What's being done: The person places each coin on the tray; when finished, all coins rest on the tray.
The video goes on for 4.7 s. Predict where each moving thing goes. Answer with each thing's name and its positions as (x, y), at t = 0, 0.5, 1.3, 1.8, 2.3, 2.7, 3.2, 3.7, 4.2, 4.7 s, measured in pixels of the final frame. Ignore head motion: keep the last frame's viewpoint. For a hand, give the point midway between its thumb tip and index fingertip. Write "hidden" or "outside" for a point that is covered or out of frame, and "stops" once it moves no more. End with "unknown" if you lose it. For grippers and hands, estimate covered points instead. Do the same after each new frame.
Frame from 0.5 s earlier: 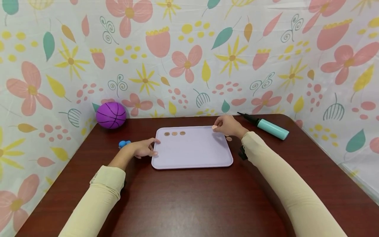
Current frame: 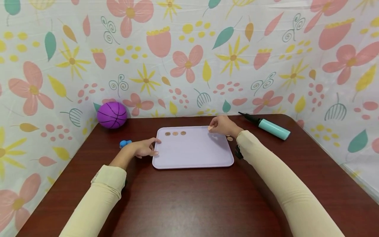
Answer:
copper coin: (210, 128) (205, 129) (194, 132) (190, 132) stops
right hand: (216, 130) (211, 130) (200, 133) (197, 133) (196, 133) (195, 133) (196, 133) (204, 132) (215, 129) (226, 130)

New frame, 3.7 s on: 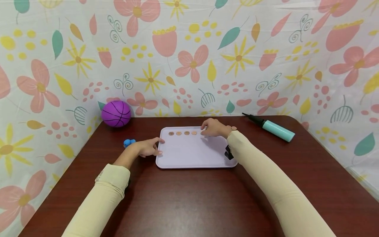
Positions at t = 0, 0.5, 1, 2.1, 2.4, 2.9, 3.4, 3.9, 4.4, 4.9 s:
copper coin: (234, 140) (234, 140) (234, 140) (234, 139) (234, 139) (234, 138) (235, 138) (231, 135) (226, 133) (215, 132)
right hand: (208, 132) (219, 130) (230, 131) (239, 138) (241, 138) (241, 138) (241, 139) (239, 135) (232, 133) (222, 133)

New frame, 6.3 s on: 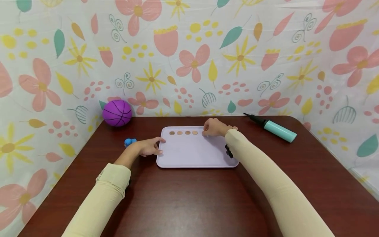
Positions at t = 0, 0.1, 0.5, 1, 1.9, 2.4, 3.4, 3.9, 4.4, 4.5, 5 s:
right hand: (210, 133) (209, 133) (207, 133) (207, 133) (221, 133) (235, 133) (239, 136) stops

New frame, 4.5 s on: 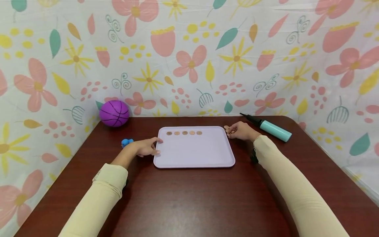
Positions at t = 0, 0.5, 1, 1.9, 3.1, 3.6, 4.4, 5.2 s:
copper coin: (229, 136) (230, 137) (230, 136) (232, 137) (226, 131) (216, 131) (192, 132) (178, 137)
right hand: (235, 135) (237, 137) (237, 137) (237, 137) (232, 132) (222, 131) (199, 132) (184, 136)

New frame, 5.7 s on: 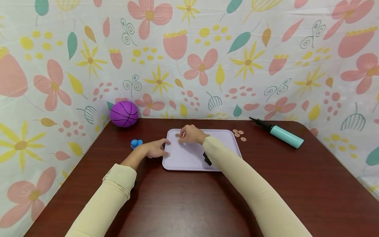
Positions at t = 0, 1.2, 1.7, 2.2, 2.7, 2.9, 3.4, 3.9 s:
right hand: (186, 141) (202, 136) (240, 137) (250, 139) stops

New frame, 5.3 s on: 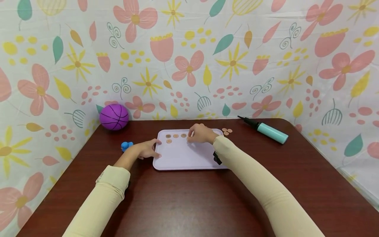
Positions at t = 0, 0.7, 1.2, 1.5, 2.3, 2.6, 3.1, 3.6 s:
copper coin: (189, 138) (177, 140) stops
right hand: (194, 139) (183, 141) (196, 135) (220, 130) (232, 134) (232, 136) stops

